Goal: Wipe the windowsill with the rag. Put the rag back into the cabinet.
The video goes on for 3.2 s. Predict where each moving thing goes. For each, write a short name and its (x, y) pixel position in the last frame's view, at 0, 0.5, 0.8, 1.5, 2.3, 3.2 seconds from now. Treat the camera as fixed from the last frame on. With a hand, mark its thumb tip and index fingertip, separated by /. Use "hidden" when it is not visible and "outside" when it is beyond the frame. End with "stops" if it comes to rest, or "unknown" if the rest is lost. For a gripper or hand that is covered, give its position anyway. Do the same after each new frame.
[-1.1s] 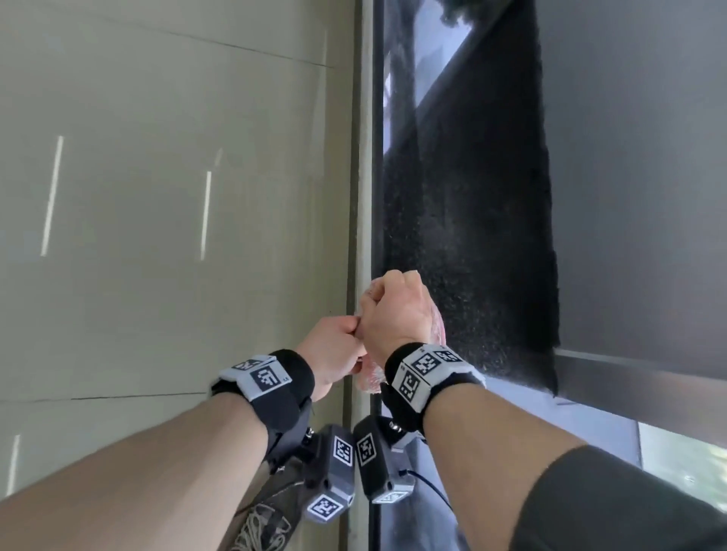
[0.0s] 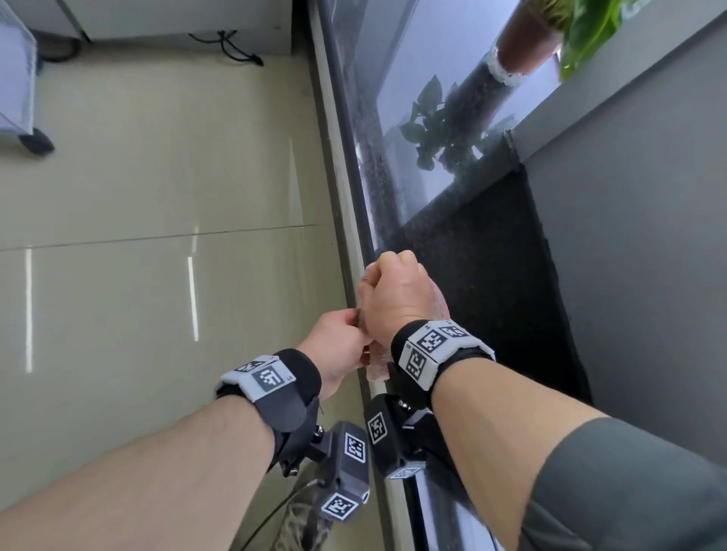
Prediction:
pink rag: (400, 329) (396, 361) (421, 488) hidden hidden hidden
left hand: (378, 330)/(387, 328) (360, 372)/(378, 367) (368, 499)/(398, 491) unknown
right hand: (366, 272)/(371, 272) (366, 295)/(372, 295) (374, 394)/(382, 388) unknown

